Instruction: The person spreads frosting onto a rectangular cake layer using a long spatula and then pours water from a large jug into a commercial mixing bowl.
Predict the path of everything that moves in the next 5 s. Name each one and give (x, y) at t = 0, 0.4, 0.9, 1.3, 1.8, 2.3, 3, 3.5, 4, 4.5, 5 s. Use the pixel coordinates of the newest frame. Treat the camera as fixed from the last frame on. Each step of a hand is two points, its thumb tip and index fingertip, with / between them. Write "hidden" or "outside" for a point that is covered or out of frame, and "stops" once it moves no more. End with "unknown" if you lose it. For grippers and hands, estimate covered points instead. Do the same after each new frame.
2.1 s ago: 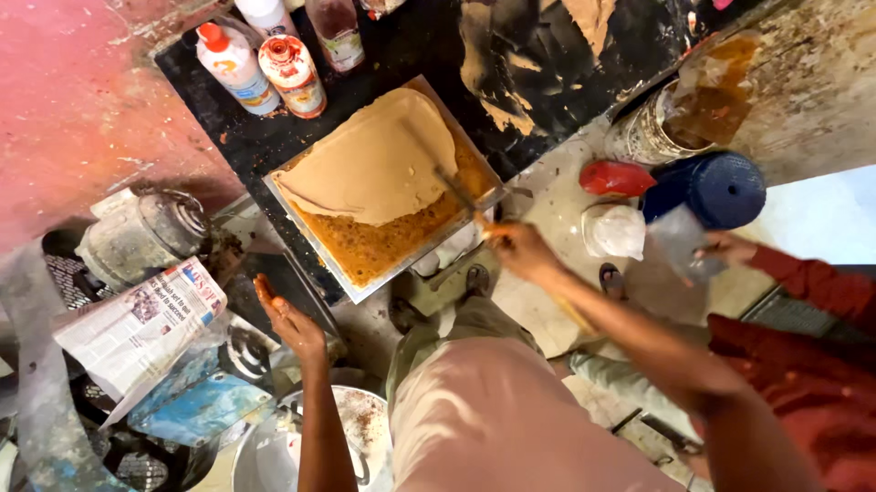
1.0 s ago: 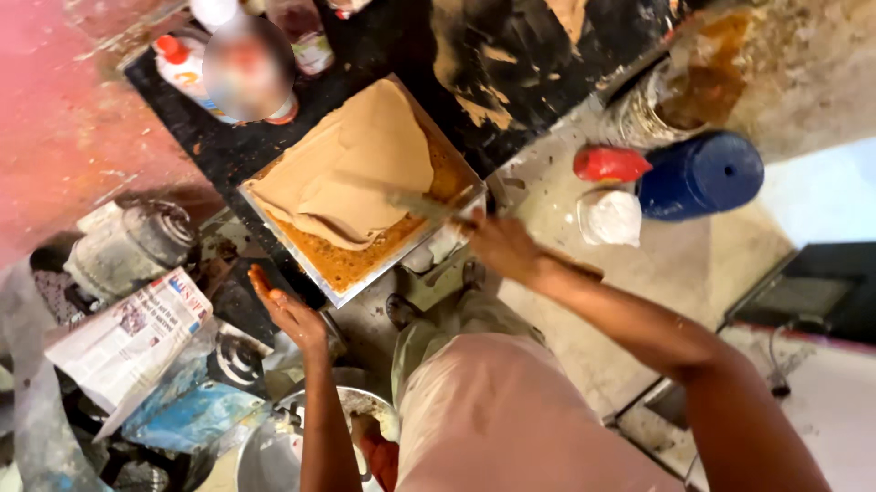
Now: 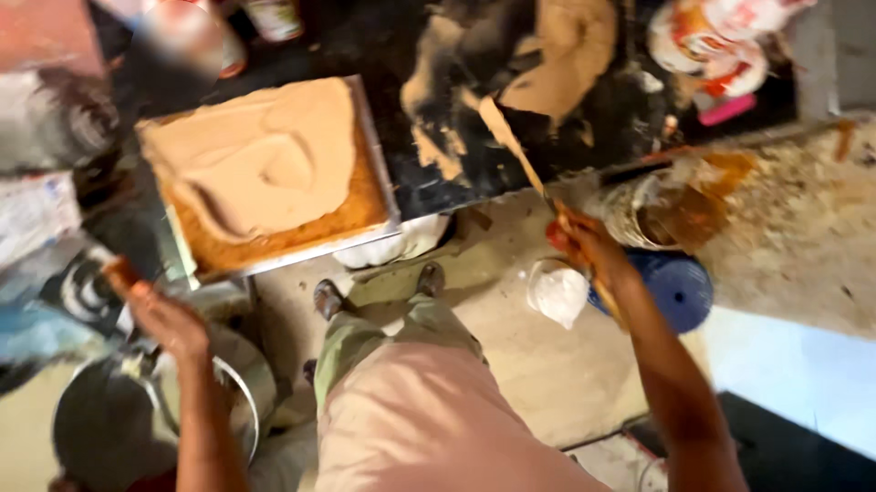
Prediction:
long metal spatula with wooden handle: (546, 200) (388, 237) (272, 273) (285, 251) (288, 270) (285, 251) (281, 245) (275, 246) (292, 266) (247, 294) (230, 319)
left hand: (143, 290)/(109, 267) (143, 276)/(119, 258) (171, 305)/(147, 284) (119, 294)/(82, 271) (126, 297)/(94, 272) (136, 304)/(108, 276) (194, 387)/(213, 395) (121, 430)/(156, 424) (90, 354)/(85, 326) (48, 310)/(52, 267) (64, 277)/(87, 223)
right hand: (567, 224)/(559, 223) (423, 272)/(413, 253) (299, 306)/(283, 281) (310, 290)/(305, 276) (299, 307)/(308, 298) (300, 300)/(310, 300) (298, 292)/(306, 292) (291, 296)/(297, 296) (317, 309)/(316, 301) (274, 331)/(263, 316) (259, 359)/(238, 327)

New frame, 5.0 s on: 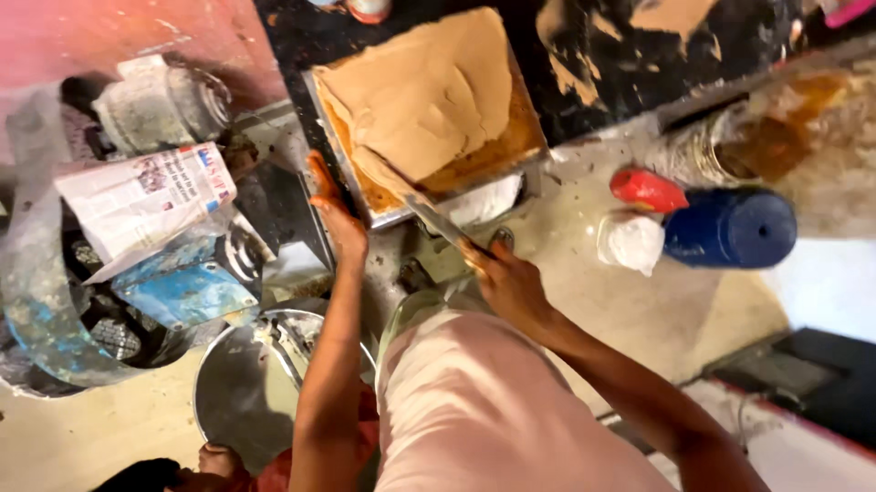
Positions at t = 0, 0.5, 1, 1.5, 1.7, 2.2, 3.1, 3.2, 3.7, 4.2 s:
long metal spatula with wooden handle: (454, 238) (515, 169) (543, 183) (761, 44) (711, 62) (601, 149) (533, 198) (547, 190) (478, 237) (538, 210)
left hand: (316, 202)/(310, 158) (332, 193)/(328, 166) (377, 186)/(345, 141) (325, 205)/(306, 177) (318, 203)/(308, 181) (306, 181)/(306, 153) (285, 243)/(287, 201) (294, 245)/(301, 202) (313, 221)/(318, 184) (324, 212)/(326, 173)
right hand: (484, 274)/(466, 244) (529, 208)/(522, 200) (564, 215)/(549, 205) (754, 71)/(762, 49) (715, 79)/(715, 63) (633, 185)/(621, 170) (555, 236)/(548, 220) (563, 228)/(559, 213) (504, 275)/(488, 242) (544, 237)/(537, 216)

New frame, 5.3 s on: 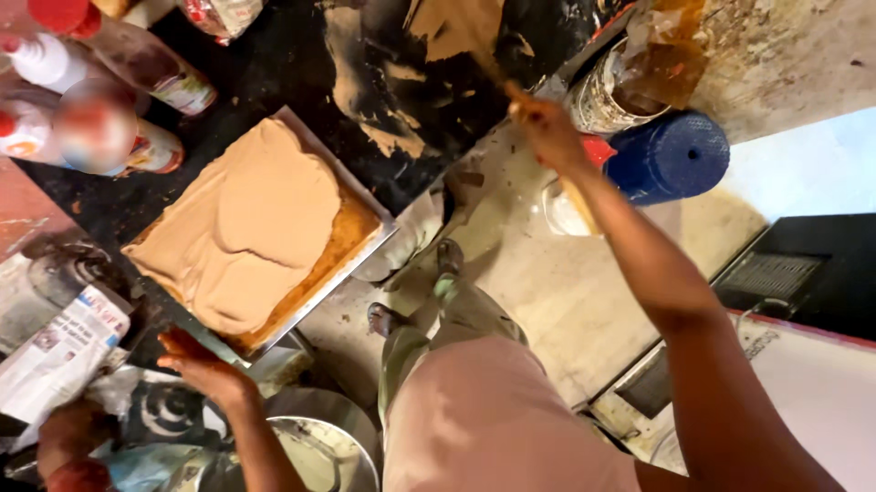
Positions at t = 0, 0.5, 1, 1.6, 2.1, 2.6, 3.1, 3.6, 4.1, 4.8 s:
long metal spatula with wooden handle: (509, 90) (472, 143) (385, 257) (384, 290) (371, 314) (442, 160) (484, 111) (350, 224) (331, 242) (377, 124)
left hand: (164, 363)/(163, 332) (156, 354)/(186, 338) (178, 360)/(192, 339) (198, 354)/(215, 327) (193, 356)/(209, 329) (183, 369)/(198, 343) (178, 371)/(196, 347) (155, 380)/(180, 359) (166, 407)/(171, 377) outside
right hand: (526, 122)/(517, 117) (499, 159)/(499, 163) (420, 279)/(406, 272) (425, 324)/(397, 291) (403, 341)/(387, 322) (451, 180)/(451, 178) (503, 119)/(492, 108) (380, 239)/(362, 214) (347, 250)/(350, 239) (397, 138)/(397, 101)

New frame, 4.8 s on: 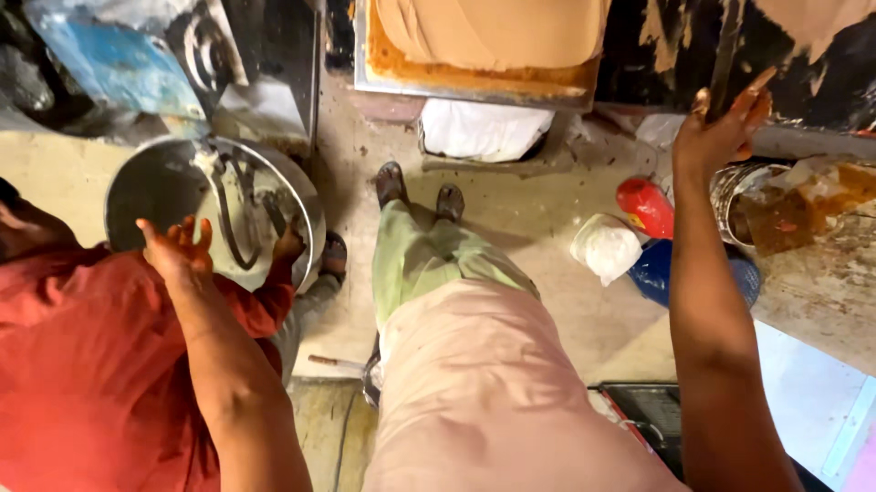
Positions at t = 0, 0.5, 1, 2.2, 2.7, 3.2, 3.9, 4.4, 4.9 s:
long metal spatula with wooden handle: (721, 75) (676, 145) stops
left hand: (134, 220)/(156, 225) (162, 252)/(163, 249) (285, 228)/(270, 226) (251, 230)/(272, 215) (277, 224)/(262, 248) (295, 179)/(294, 175) (294, 196)/(276, 173) (218, 231)/(194, 220) (275, 228)/(265, 224)
right hand: (704, 103)/(766, 79) (533, 170)/(541, 155) (415, 195)/(404, 178) (478, 250)/(470, 233) (488, 247)/(486, 236) (490, 242)/(486, 225) (496, 244)/(492, 226) (500, 245)/(496, 228) (496, 255)/(491, 237)

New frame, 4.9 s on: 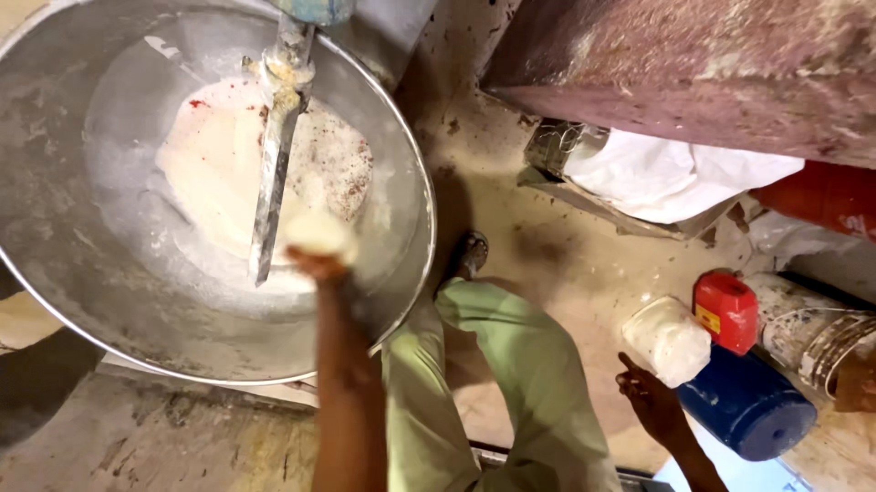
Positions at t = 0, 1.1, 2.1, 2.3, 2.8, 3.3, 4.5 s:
left hand: (309, 219)/(293, 205) (304, 313)/(301, 289) (461, 309)/(463, 282) (531, 297)/(539, 258) (632, 228)/(608, 184) (600, 285)/(567, 237) outside
right hand: (624, 386)/(622, 356) (689, 427)/(695, 386) outside outside outside outside outside

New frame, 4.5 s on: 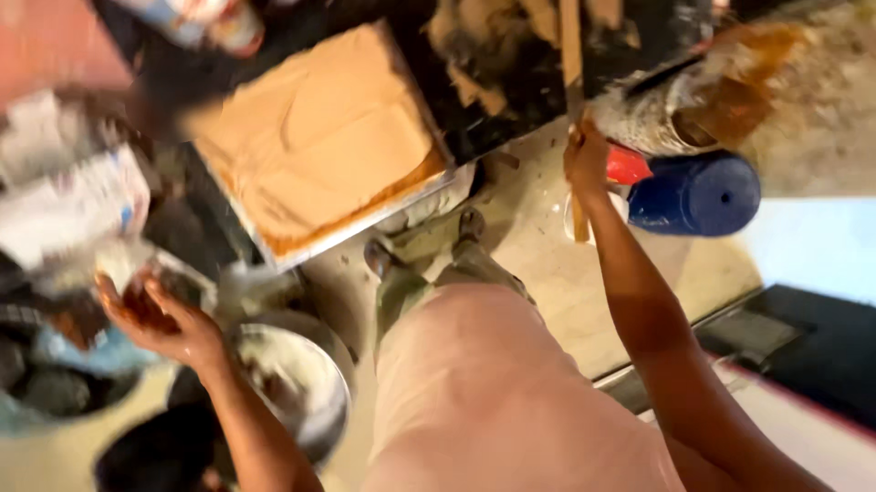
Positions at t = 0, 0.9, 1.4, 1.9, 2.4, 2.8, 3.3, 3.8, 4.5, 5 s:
long metal spatula with wooden handle: (575, 98) (611, 80) (616, 72) (564, 89) (514, 87) (502, 71) (649, 26) (620, 86) (572, 117) (467, 226)
left hand: (148, 285)/(99, 284) (140, 339)/(90, 352) (598, 170)/(586, 147) (533, 178)/(529, 175) (455, 232)/(454, 229) (494, 182)/(497, 176) (521, 204)/(518, 181) (270, 206)/(232, 196) (248, 245)/(237, 235) (256, 241)/(258, 226)
right hand: (574, 102)/(575, 95) (610, 126)/(607, 100) (606, 104)/(602, 90) (610, 8)/(620, 12) outside (548, 55)/(540, 35) (645, 51)/(654, 21) (623, 126)/(621, 86) (587, 135)/(574, 123) (462, 243)/(435, 221)

